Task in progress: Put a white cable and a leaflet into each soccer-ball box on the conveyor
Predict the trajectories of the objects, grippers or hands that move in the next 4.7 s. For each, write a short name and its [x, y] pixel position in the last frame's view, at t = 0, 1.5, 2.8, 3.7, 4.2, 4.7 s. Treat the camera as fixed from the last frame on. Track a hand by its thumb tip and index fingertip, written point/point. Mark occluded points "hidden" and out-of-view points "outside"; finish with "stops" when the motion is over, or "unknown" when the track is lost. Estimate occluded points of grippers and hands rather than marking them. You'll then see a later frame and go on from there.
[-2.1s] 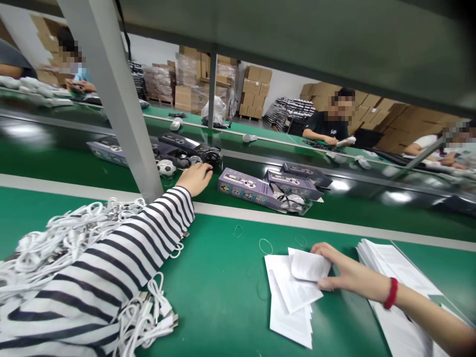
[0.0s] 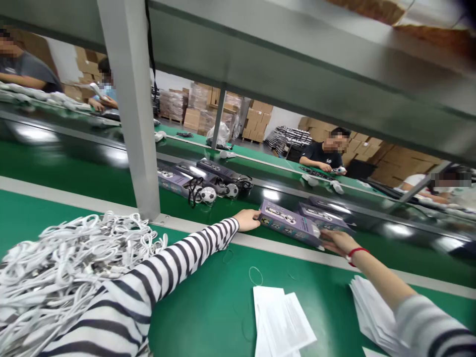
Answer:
purple soccer-ball box: [292, 224] [368, 230] stops
white folded leaflet: [290, 323] [285, 300] [314, 220] hidden hidden hidden
white folded leaflet: hidden [263, 319] [263, 319] [263, 319] [244, 308] [257, 307]
left hand: [258, 225]/[264, 214] [179, 262]/[188, 268] [278, 183]/[278, 176] [289, 201]/[290, 197] [293, 203]/[292, 199] unknown
right hand: [323, 230]/[318, 233] [299, 293]/[301, 302] [320, 209]/[316, 216] [294, 199]/[290, 198] [268, 294]/[264, 291] [285, 311]/[288, 299]

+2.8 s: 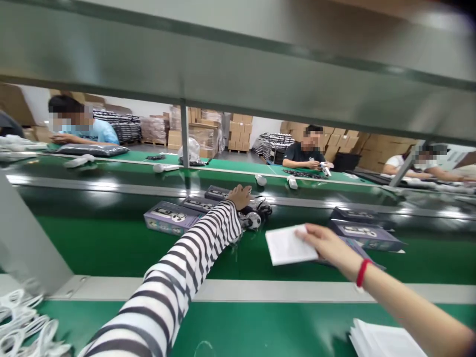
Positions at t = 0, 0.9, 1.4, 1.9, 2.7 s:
white folded leaflet: outside outside outside outside [358, 228]
left hand: [251, 198]/[251, 190] [266, 218]/[268, 211] [271, 218]/[271, 213] unknown
right hand: [295, 227]/[294, 236] [265, 218]/[262, 217] outside outside [370, 237]/[369, 237]

